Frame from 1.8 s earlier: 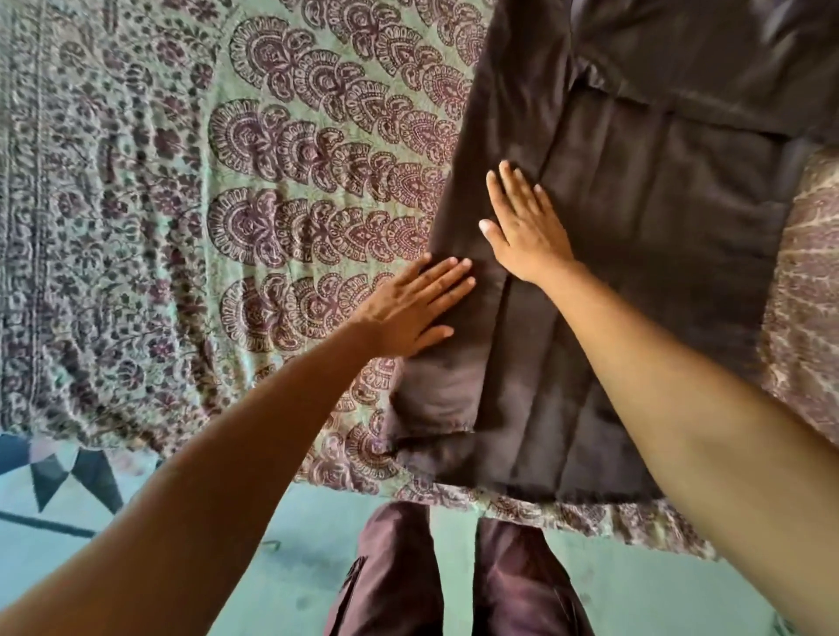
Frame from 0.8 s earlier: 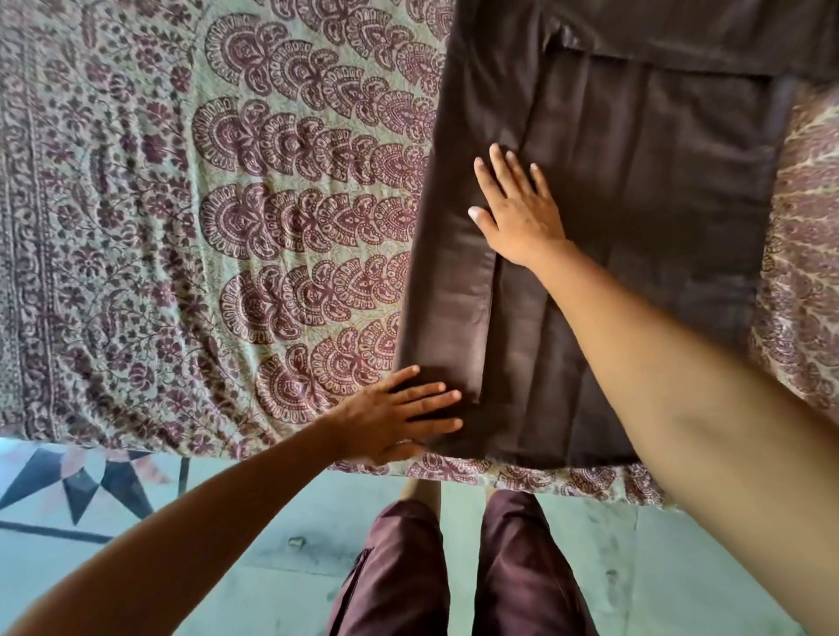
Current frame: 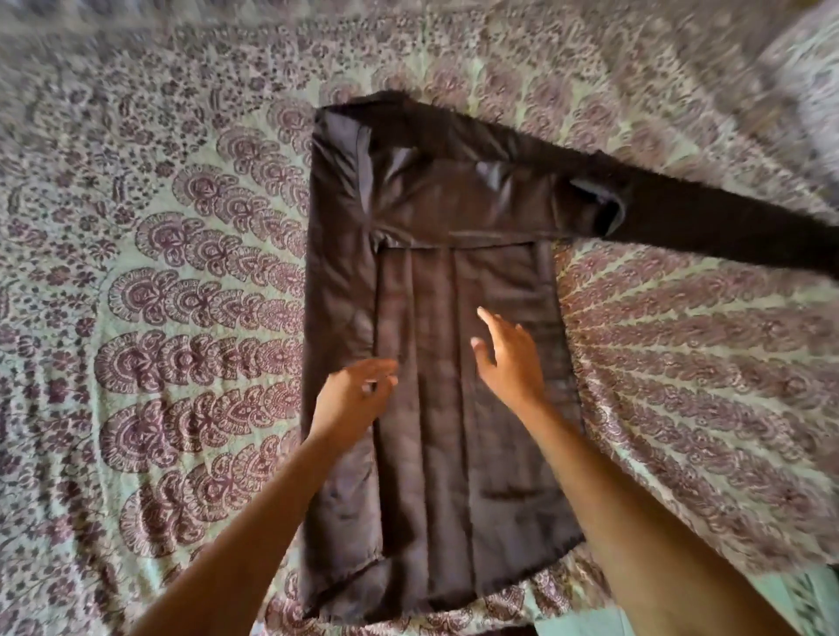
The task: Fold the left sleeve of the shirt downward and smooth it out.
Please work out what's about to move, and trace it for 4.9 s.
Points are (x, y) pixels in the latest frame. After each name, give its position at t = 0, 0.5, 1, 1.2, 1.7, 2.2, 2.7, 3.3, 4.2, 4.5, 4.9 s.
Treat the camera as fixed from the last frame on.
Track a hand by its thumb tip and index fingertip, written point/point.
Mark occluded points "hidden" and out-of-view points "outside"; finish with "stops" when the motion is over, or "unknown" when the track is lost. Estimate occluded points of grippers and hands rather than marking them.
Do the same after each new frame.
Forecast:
dark brown long-sleeved shirt: (439, 321) (439, 321) (442, 279) (454, 268) (446, 287) (445, 316) (444, 313) (440, 309) (446, 288) (444, 277) (445, 273)
left hand: (393, 380)/(398, 363) (552, 251)/(547, 224) (530, 222)/(517, 199) (482, 170)/(468, 172) (332, 267)/(340, 273) (342, 443)/(331, 436) (345, 492)/(340, 499) (345, 482)/(330, 476) (351, 165)/(340, 163) (359, 145)/(351, 134) (352, 144)/(337, 139)
right hand: (474, 337)/(480, 312) (640, 255)/(642, 232) (599, 198)/(608, 184) (552, 197)/(549, 175) (398, 255)/(391, 255) (407, 356)/(421, 352) (409, 371)/(412, 380) (414, 375)/(425, 388) (361, 234)/(363, 207) (355, 213)/(361, 184) (347, 221)/(354, 195)

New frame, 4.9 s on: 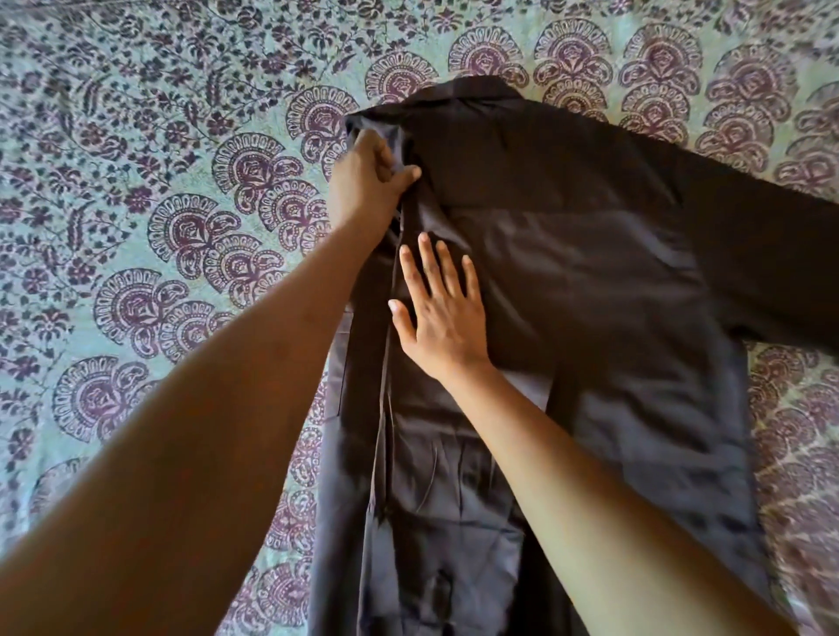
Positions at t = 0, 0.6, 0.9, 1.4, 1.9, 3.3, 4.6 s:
left hand: (412, 173)/(389, 165) (382, 507)/(356, 528) (371, 600)/(343, 580) outside outside (417, 457)/(417, 399) (412, 233)/(402, 184)
right hand: (397, 301)/(409, 252) (469, 489)/(475, 429) (440, 545)/(455, 472) (425, 550)/(441, 479) (411, 592)/(416, 517) (464, 448)/(480, 390) (417, 346)/(436, 290)

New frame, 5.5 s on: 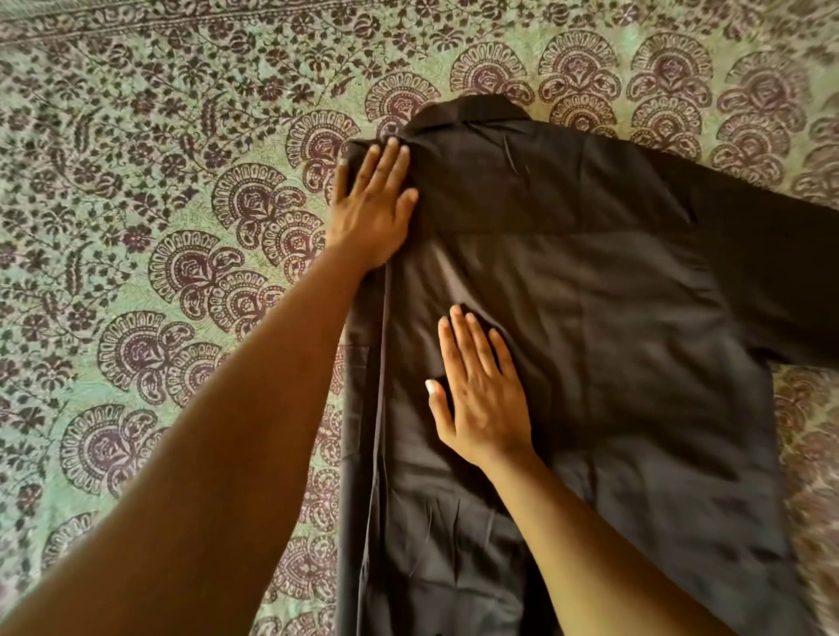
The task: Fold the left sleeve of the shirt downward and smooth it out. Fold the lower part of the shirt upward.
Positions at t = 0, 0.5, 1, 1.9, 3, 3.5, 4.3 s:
dark brown long-sleeved shirt: (564, 420) (564, 420) (564, 420) (564, 420) (564, 420) (564, 420) (492, 454)
left hand: (409, 191)/(401, 150) (390, 191)/(381, 151) (409, 255)/(417, 208) outside/(488, 595) outside outside outside
right hand: (433, 378)/(450, 318) (432, 379)/(454, 320) (446, 338)/(473, 288) (476, 431)/(482, 369) outside outside/(823, 482) (626, 473)/(609, 409)

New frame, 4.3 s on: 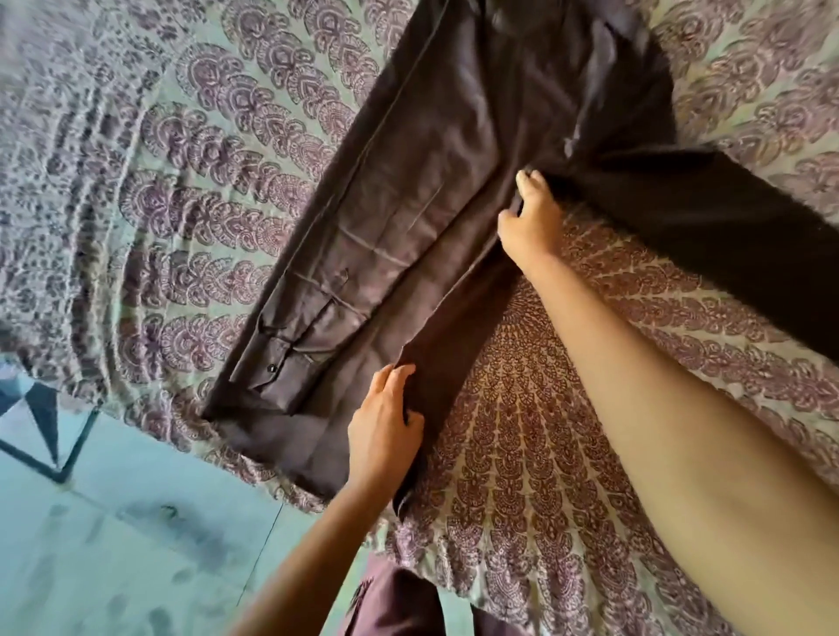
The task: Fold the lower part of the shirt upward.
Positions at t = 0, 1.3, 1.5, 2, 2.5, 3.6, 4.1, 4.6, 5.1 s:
dark brown long-sleeved shirt: (439, 210) (418, 198) (418, 198) (438, 189) (450, 205) (445, 220) (440, 213) (443, 207) (433, 208)
left hand: (409, 411)/(410, 362) (563, 278)/(571, 264) (658, 293)/(663, 273) (713, 275)/(731, 194) outside (485, 8)/(483, 0) outside outside (519, 138)/(544, 119)
right hand: (510, 207)/(523, 171) (721, 306)/(740, 292) (809, 352)/(831, 351) outside outside (504, 117)/(548, 79) (585, 57)/(590, 27) outside (549, 50)/(547, 23)

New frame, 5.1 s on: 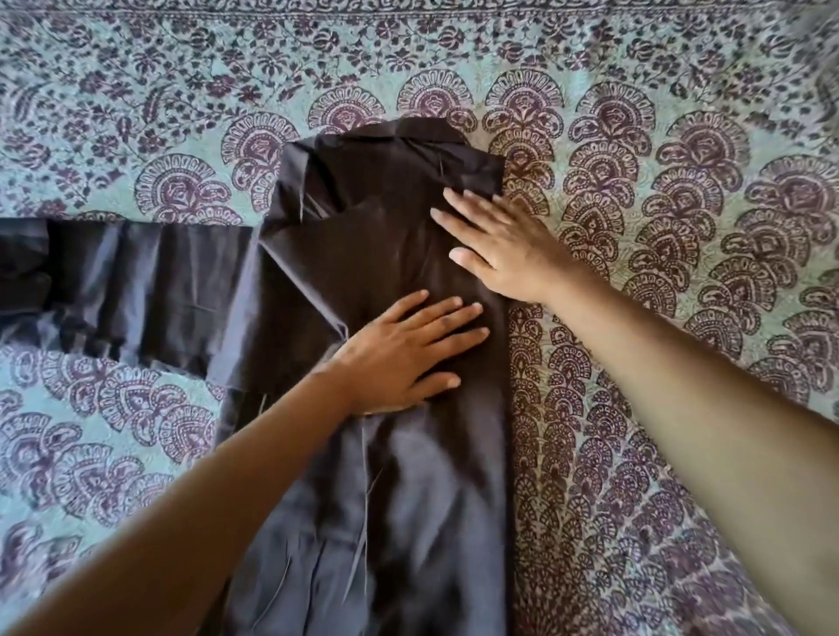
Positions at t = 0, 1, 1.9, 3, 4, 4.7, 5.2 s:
dark brown long-sleeved shirt: (374, 426) (374, 426) (374, 426) (374, 426) (374, 426) (396, 451) (385, 485)
left hand: (459, 373)/(479, 330) (441, 571)/(471, 505) outside outside (13, 346)/(19, 319) outside outside
right hand: (452, 249)/(436, 210) (428, 295)/(426, 246) (393, 420)/(383, 359) outside/(433, 561) (231, 362)/(292, 292) (280, 320)/(308, 298) (382, 612)/(376, 568)

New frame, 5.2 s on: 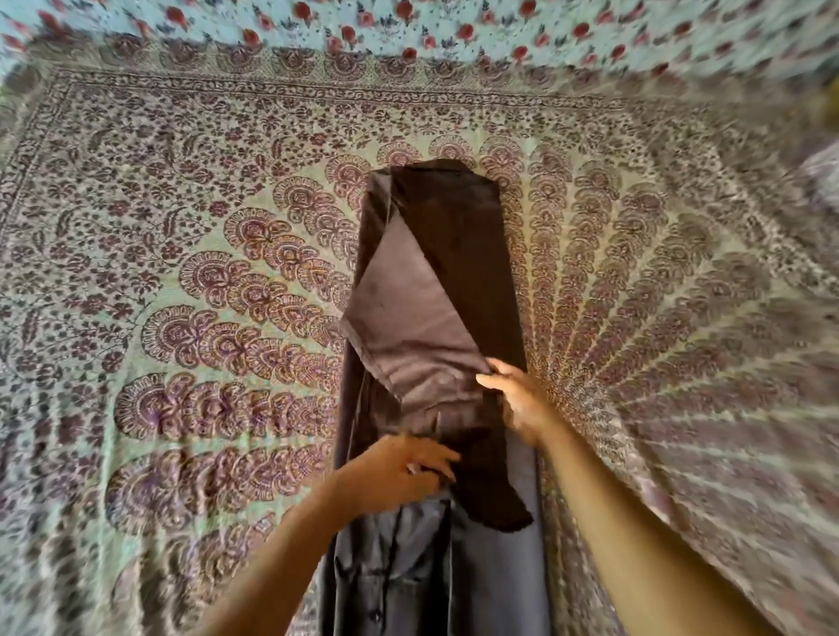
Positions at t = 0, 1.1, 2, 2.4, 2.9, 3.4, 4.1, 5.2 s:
dark brown long-sleeved shirt: (433, 387) (421, 381) (417, 374) (422, 368) stops
left hand: (447, 483)/(457, 473) (447, 632)/(473, 617) (441, 588)/(433, 586) (427, 390)/(429, 375) (431, 297)/(424, 268) (468, 254)/(478, 233) (479, 252)/(484, 228) (479, 472)/(492, 433)
right hand: (474, 377)/(466, 362) (509, 569)/(524, 585) (530, 527)/(545, 543) (482, 408)/(475, 385) (460, 334)/(479, 305) (460, 335)/(481, 305) (458, 335)/(479, 303) (455, 324)/(449, 291)

